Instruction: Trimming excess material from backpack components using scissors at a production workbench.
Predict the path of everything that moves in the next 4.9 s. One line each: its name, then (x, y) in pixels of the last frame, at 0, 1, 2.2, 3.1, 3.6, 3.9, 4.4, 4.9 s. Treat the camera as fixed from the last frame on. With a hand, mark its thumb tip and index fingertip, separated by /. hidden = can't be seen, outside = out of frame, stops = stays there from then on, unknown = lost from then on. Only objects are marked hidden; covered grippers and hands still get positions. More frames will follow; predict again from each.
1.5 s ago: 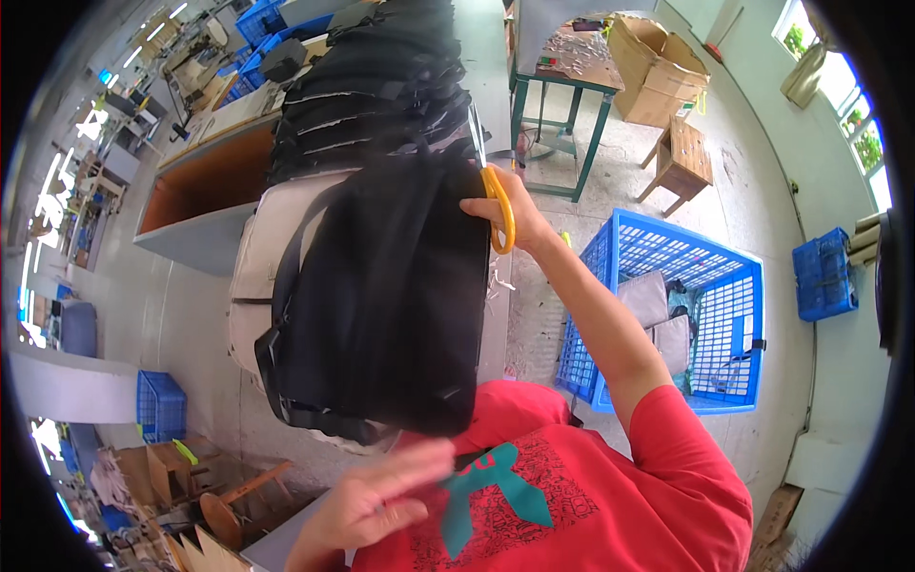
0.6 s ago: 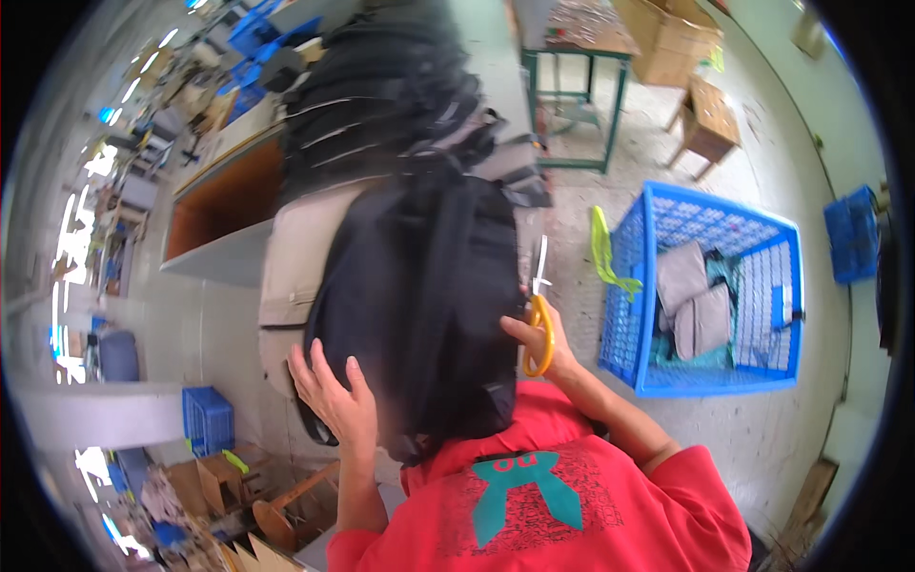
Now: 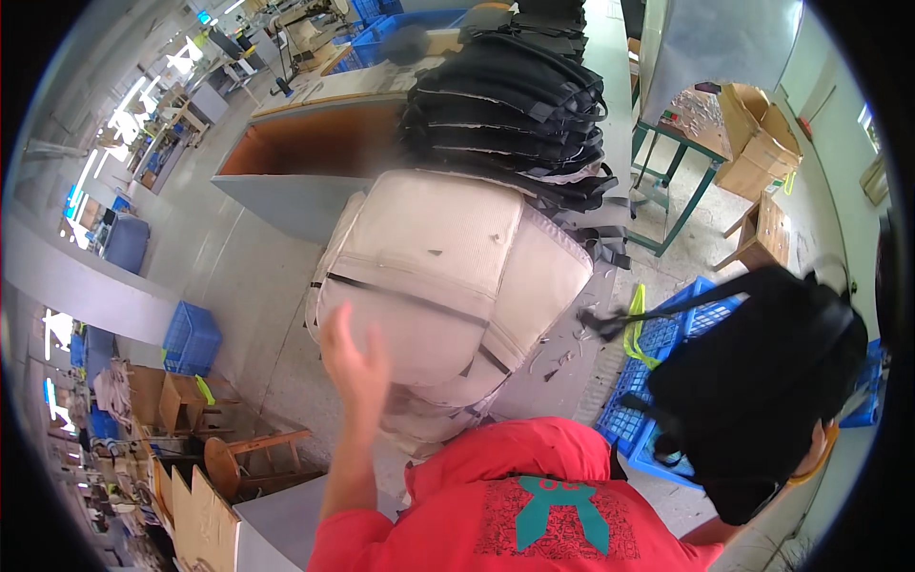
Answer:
yellow-handled scissors: (818, 455) (729, 282) (585, 272) (535, 349) (507, 377) (586, 308) (560, 351) (548, 357)
black and beige backpack panel: (758, 386) (696, 406) stops
black and beige backpack panel: (422, 279) (344, 212) (59, 338) (400, 344) (412, 345) (415, 333) (402, 338) (397, 342)
left hand: (370, 328)/(345, 306) (217, 306)/(192, 301) unknown
right hand: (813, 442)/(819, 437) (699, 280)/(722, 231) (554, 285)/(561, 244) (510, 353)/(518, 328) (485, 400)/(489, 370) (556, 323)/(564, 292) (534, 379)/(553, 328) (525, 382)/(543, 336)

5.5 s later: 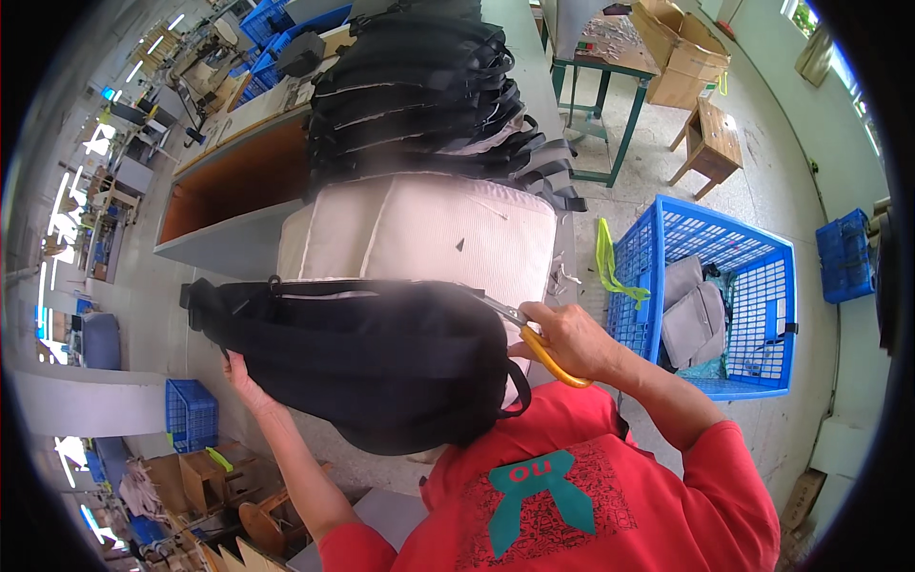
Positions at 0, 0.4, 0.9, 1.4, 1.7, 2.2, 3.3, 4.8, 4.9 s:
yellow-handled scissors: (529, 332) (512, 323) (532, 311) (510, 296) (520, 290) (535, 320) (536, 303) (467, 327) (470, 331)
black and beige backpack panel: (372, 362) (366, 365) (369, 367) (376, 361) (406, 355) hidden (400, 358) (370, 387) (367, 388)
left hand: (233, 348)/(234, 329) (234, 360)/(237, 336) (237, 362)/(239, 337) (230, 342)/(226, 317) (356, 268)/(324, 243) unknown
right hand: (515, 353)/(524, 316) (494, 347)/(509, 311) (517, 341)/(519, 307) (491, 335)/(476, 290) (506, 316)/(500, 281) (518, 350)/(527, 303) (518, 330)/(528, 288) (464, 363)/(466, 318) (466, 365)/(469, 323)

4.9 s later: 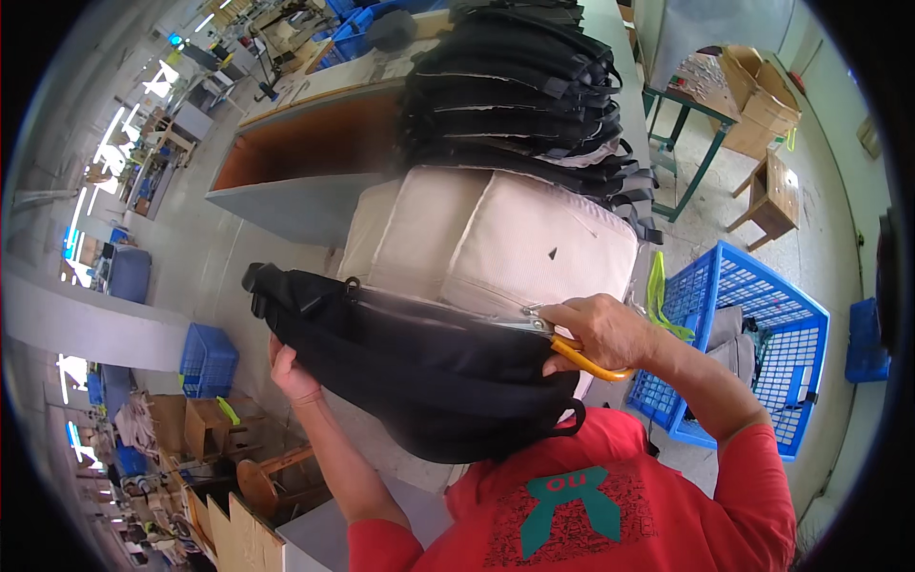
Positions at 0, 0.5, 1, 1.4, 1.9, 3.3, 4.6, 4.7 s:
yellow-handled scissors: (555, 339) (554, 349) (538, 361) (517, 368) (492, 370) (476, 385) (453, 396) (451, 395)
black and beige backpack panel: (422, 375) (415, 383) (415, 390) (414, 392) (407, 394) (404, 397) stops
left hand: (273, 344)/(275, 316) (281, 348)/(277, 318) (282, 359)/(277, 330) (286, 366)/(280, 337) (283, 364)/(279, 340) (281, 357)/(290, 339) (305, 352)/(308, 339) (306, 352)/(309, 339)
right hand: (545, 371)/(554, 331) (549, 402)/(538, 323) (534, 402)/(533, 347) (511, 413)/(516, 355) (486, 415)/(495, 355) (470, 431)/(484, 372) (442, 439)/(459, 380) (442, 440)/(459, 381)

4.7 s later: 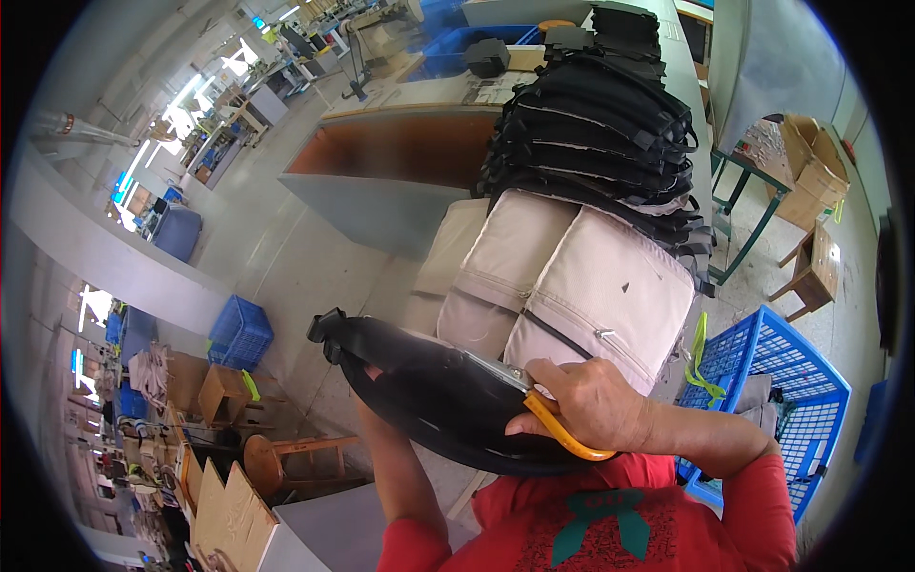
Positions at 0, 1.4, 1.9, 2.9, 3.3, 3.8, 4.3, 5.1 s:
yellow-handled scissors: (530, 395) (701, 242) (676, 370) (663, 428) (663, 365) (654, 326) (641, 301) (645, 309)
black and beige backpack panel: (457, 403) (396, 248) (474, 319) (462, 326) (452, 341) (577, 358) (586, 365) (605, 388)
left hand: (378, 338)/(382, 328) (260, 311)/(274, 295) (421, 406)/(440, 415) (464, 218)/(451, 211) (371, 191)/(351, 189) (495, 219)/(468, 226) (512, 234)/(488, 237) (541, 265)/(513, 249)
right hand: (514, 435)/(538, 384) (686, 252)/(672, 233) (658, 374)/(663, 362) (641, 433)/(656, 414) (632, 409)/(646, 332) (625, 379)/(642, 288) (620, 356)/(637, 266) (621, 341)/(649, 287)

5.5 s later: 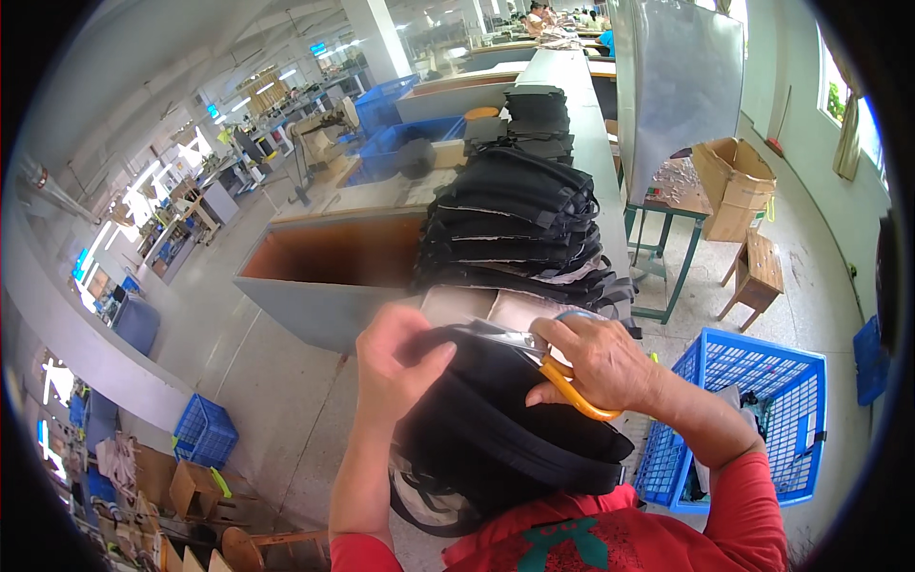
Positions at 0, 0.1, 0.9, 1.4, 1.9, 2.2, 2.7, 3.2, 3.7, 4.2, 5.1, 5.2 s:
yellow-handled scissors: (545, 357) (547, 353) (591, 348) (581, 374) (825, 344) (833, 424) (708, 382) (642, 348) (619, 393) (573, 379) (643, 378) (632, 375)
black and beige backpack panel: (503, 429) (505, 428) (532, 418) (536, 419) (722, 344) (760, 418) (720, 403) stops
black and beige backpack panel: (532, 309) (532, 309) (532, 309) (532, 309) (532, 309) (532, 309) (492, 364) (446, 360) (494, 394) (488, 406) (510, 395) (511, 399)
left hand: (451, 347)/(427, 332) (454, 348)/(428, 327) (480, 351)/(445, 318) (487, 348)/(453, 315) (421, 284)/(415, 272) (494, 379)/(467, 373) (418, 381)/(413, 356) (350, 420)/(355, 416) (408, 382)/(403, 373) (434, 340)/(408, 335) (418, 344)/(404, 329) (426, 349)/(412, 334)
right hand: (529, 394)/(548, 345) (533, 392)/(550, 340) (572, 393)/(578, 337) (564, 419)/(571, 356) (809, 346)/(806, 333) (813, 407)/(821, 397) (693, 391)/(698, 364) (615, 366)/(616, 329) (603, 402)/(611, 372) (569, 386)/(571, 361) (620, 401)/(635, 347) (611, 404)/(621, 341)

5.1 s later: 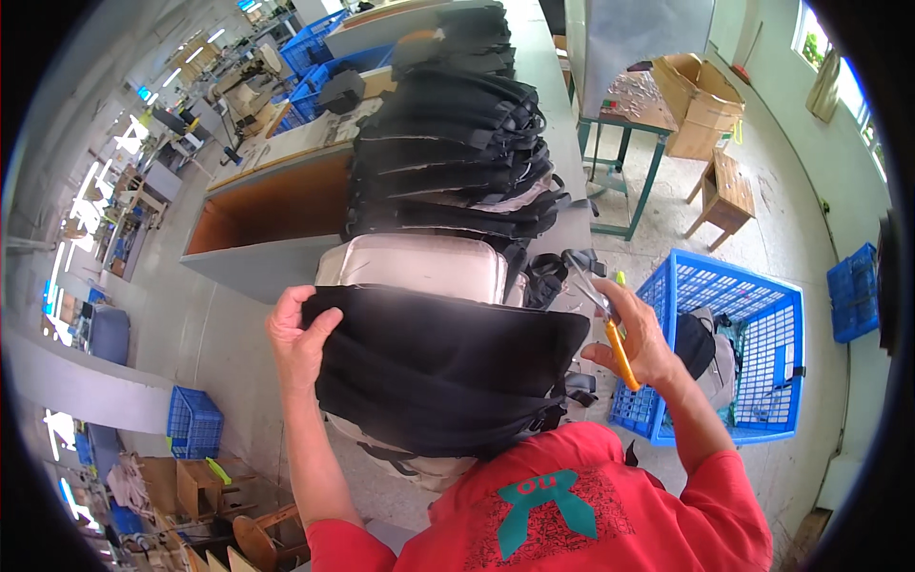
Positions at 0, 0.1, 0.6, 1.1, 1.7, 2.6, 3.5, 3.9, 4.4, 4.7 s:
yellow-handled scissors: (608, 323) (595, 323) (538, 330) (522, 348) (499, 341) (501, 323) (513, 305) (513, 298) (534, 289) (533, 266)
black and beige backpack panel: (443, 365) (444, 370) (444, 385) (432, 397) (434, 403) (454, 402) (453, 395) (458, 390) (467, 389) (469, 387)
left hand: (338, 309)/(320, 294) (347, 314)/(329, 299) (349, 334)/(329, 322) (339, 345)/(321, 336) (354, 347)/(336, 329) (412, 348)/(362, 300) (446, 339)/(397, 272) (460, 333)/(407, 255) (471, 329)/(411, 244) (473, 328)/(417, 244)
right hand: (582, 351)/(596, 286) (571, 358)/(577, 282) (534, 376)/(515, 307) (516, 384)/(505, 329) (493, 382)/(488, 321) (501, 372)/(492, 308) (511, 349)/(513, 292) (521, 342)/(517, 281) (540, 321)/(538, 270) (523, 328)/(504, 265)

